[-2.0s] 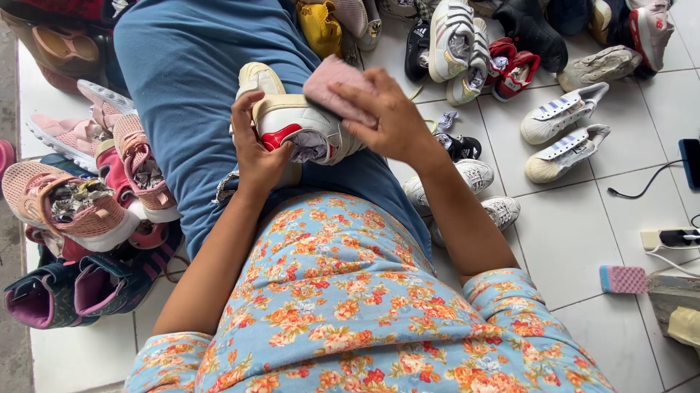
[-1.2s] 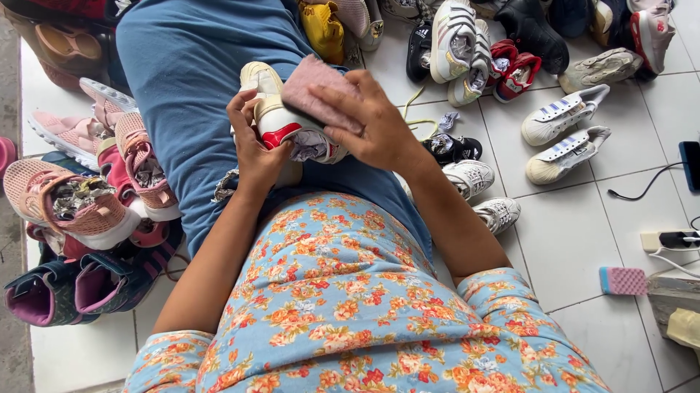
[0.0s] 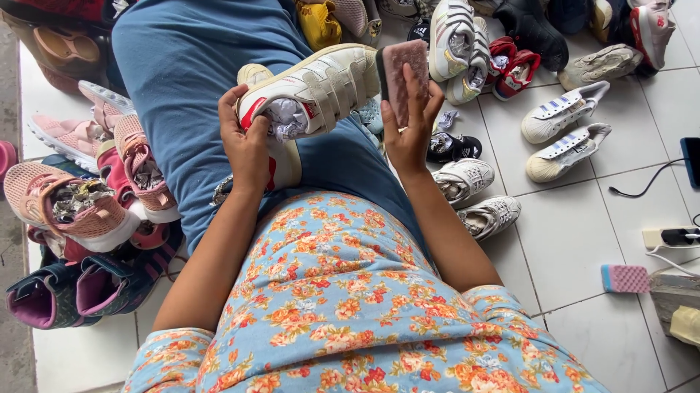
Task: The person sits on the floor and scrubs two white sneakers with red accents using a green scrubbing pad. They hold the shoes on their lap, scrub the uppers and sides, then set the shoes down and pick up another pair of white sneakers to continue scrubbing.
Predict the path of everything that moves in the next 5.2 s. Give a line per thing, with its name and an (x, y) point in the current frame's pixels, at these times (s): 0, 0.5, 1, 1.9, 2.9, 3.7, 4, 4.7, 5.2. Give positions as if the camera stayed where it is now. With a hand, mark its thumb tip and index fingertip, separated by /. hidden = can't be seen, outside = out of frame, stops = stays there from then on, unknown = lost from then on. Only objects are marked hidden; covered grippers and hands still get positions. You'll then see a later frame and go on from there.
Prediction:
white velcro sneaker with red heel: (308, 94) (299, 79) (144, 71) (210, 111) (232, 121) stops
white velcro sneaker with red heel: (281, 156) (281, 156) (281, 156) (281, 156) (281, 156) (281, 156) (281, 156) (281, 156) (294, 128)
pink and green scrubbing pad: (404, 82) (384, 70) (250, 194) (325, 178) (320, 196) (384, 165) (376, 164) stops
left hand: (262, 119)/(245, 90) (251, 114)/(234, 89) (128, 129)/(126, 135) (200, 151)/(188, 154) (301, 163)/(314, 153) (316, 158)/(316, 158) (313, 158)/(317, 157) (331, 170)/(322, 155) (332, 184)/(324, 151)
right hand: (387, 102)/(408, 71) (364, 96)/(387, 64) (267, 210)/(242, 169) (343, 205)/(317, 153) (336, 221)/(305, 169) (395, 195)/(381, 143) (385, 195)/(374, 142) (385, 197)/(376, 147) (380, 195)/(371, 147)

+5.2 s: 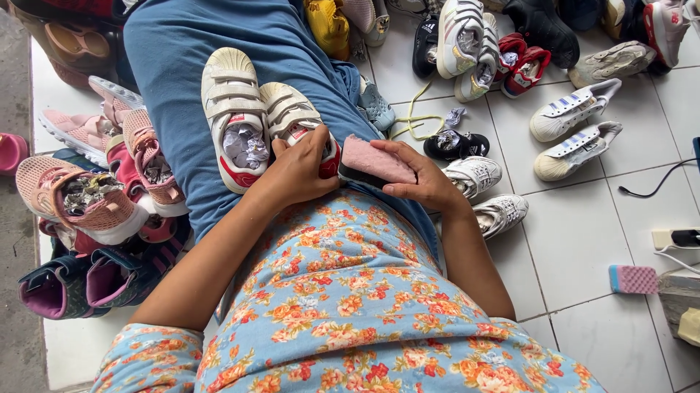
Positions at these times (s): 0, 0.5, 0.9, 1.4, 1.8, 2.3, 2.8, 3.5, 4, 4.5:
white velcro sneaker with red heel: (297, 126) (304, 130) (304, 134) (304, 134) (305, 119) (332, 110) (329, 105) (314, 94) (312, 94) (307, 93)
pink and green scrubbing pad: (376, 164) (391, 146) (391, 145) (381, 128) (349, 122) (366, 84) (379, 41) (366, 66) (345, 101) (355, 97)
left hand: (336, 182)/(327, 148) (340, 179)/(317, 136) (333, 184)/(283, 148) (322, 163)/(289, 158) (325, 136)/(288, 122) (313, 153)/(314, 109) (301, 157)/(301, 110) (289, 155)/(283, 105) (289, 154)/(275, 108) (283, 154)/(269, 109)
right hand: (383, 194)/(375, 145) (411, 155)/(414, 118) (405, 158)/(406, 139) (402, 129)/(387, 124) (364, 130)/(358, 109) (361, 110)/(367, 70) (371, 64)/(383, 23) (363, 89)/(380, 53) (338, 129)/(361, 87) (349, 122)/(372, 86)

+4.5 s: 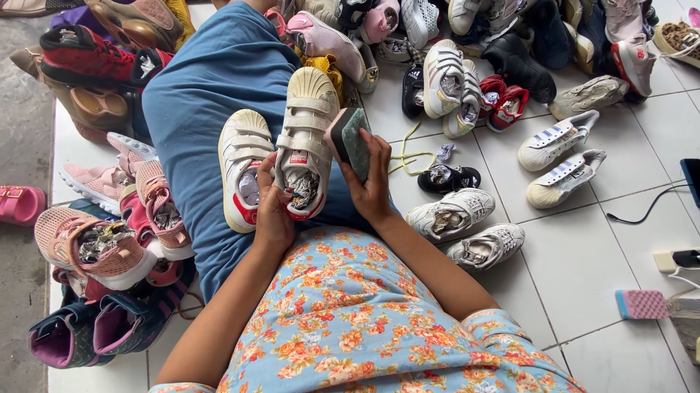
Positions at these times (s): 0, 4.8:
white velcro sneaker with red heel: (306, 142) (293, 133)
pink and green scrubbing pad: (349, 143) (337, 194)
right hand: (345, 164)/(364, 133) (544, 205)/(579, 150)

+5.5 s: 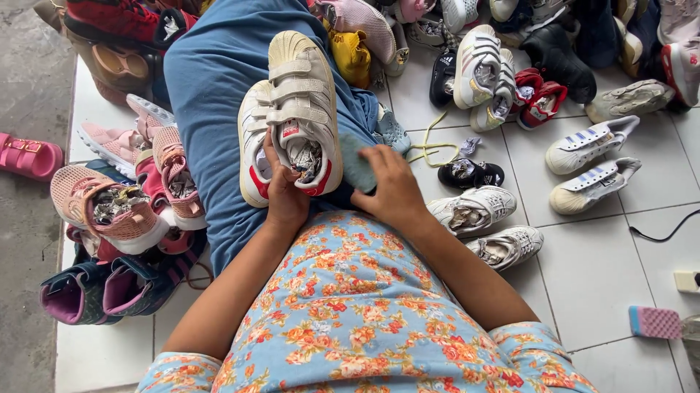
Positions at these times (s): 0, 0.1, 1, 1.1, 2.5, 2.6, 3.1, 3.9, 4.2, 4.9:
white velcro sneaker with red heel: (303, 114) (304, 114) (317, 122) (316, 123) (317, 125) (316, 125) (311, 119) (301, 115) (298, 114) (287, 107)
pink and green scrubbing pad: (358, 162) (382, 134) (363, 118) (367, 118) (370, 134) (358, 137) (362, 132) (348, 140) (344, 141) (351, 142)
left hand: (296, 177)/(269, 128) (296, 177)/(270, 128) (305, 177)/(283, 128) (304, 178)/(282, 127) (301, 167)/(282, 125) (298, 168)/(281, 126) (295, 162)/(278, 124) (284, 156)/(266, 124) (282, 158)/(263, 126) (277, 150)/(253, 120)
right hand: (354, 195)/(358, 153) (380, 170)/(393, 129) (358, 143)/(374, 105) (362, 139)/(377, 104) (363, 155)/(379, 121) (356, 161)/(371, 124) (357, 151)/(373, 117) (346, 164)/(358, 127) (344, 166)/(355, 127) (348, 162)/(360, 126)

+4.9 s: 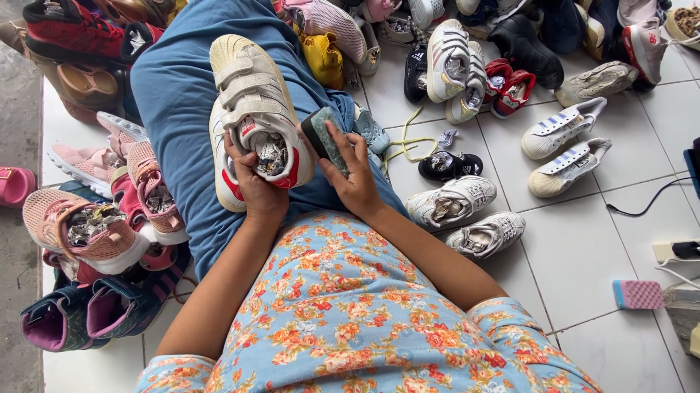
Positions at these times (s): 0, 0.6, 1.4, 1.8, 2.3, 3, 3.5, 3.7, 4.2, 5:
white velcro sneaker with red heel: (259, 111) (246, 96) (272, 107) (288, 110) (299, 117) (320, 130) (317, 129) (319, 127) (317, 131) (322, 132)
pink and green scrubbing pad: (325, 141) (311, 141) (333, 126) (334, 116) (365, 83) (367, 70) (352, 110) (369, 97) (349, 105) (370, 77)
left hand: (252, 155)/(225, 127) (251, 140)/(220, 115) (266, 150)/(238, 120) (269, 154)/(248, 113) (279, 166)/(273, 120) (292, 167)/(294, 126) stops
right hand: (323, 161)/(331, 124) (311, 169)/(321, 128) (330, 147)/(342, 111) (333, 142)/(346, 105) (357, 104)/(373, 69) (358, 92)/(371, 54) (344, 136)/(353, 101) (357, 122)/(377, 89) (343, 130)/(351, 97) (362, 96)/(377, 60)

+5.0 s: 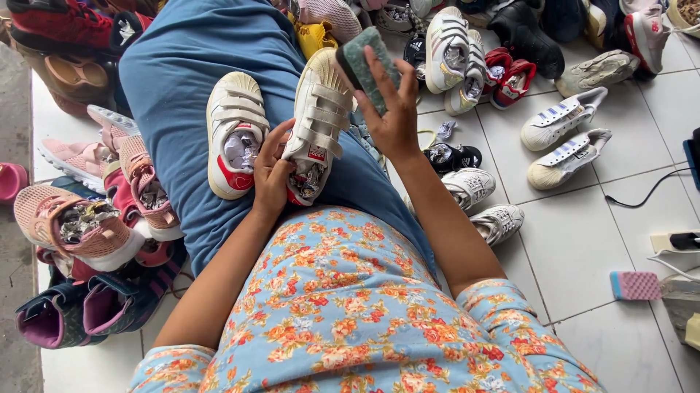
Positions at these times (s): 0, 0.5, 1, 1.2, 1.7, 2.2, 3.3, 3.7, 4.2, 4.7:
white velcro sneaker with red heel: (318, 127) (310, 121) (299, 115) (296, 116) (288, 110) (280, 107) (264, 103) (264, 104) (293, 110) (310, 120)
pink and green scrubbing pad: (367, 70) (347, 109) (352, 110) (333, 119) (336, 121) (342, 124) (322, 138) (332, 132) (326, 127) (359, 84)
left hand: (291, 163)/(292, 123) (289, 163)/(282, 115) (277, 160)/(265, 114) (278, 161)/(266, 117) (273, 157)/(255, 115) (268, 155)/(243, 116) (264, 149)/(237, 118) (265, 149)/(236, 120) (278, 154)/(261, 112) (289, 164)/(281, 115)
right hand: (359, 90)/(374, 52) (340, 133)/(351, 99) (346, 131)/(363, 97) (331, 141)/(345, 106) (335, 148)/(349, 110) (338, 144)/(349, 110) (323, 163)/(330, 126) (333, 154)/(342, 119) (327, 151)/(337, 117) (351, 110)/(364, 72)

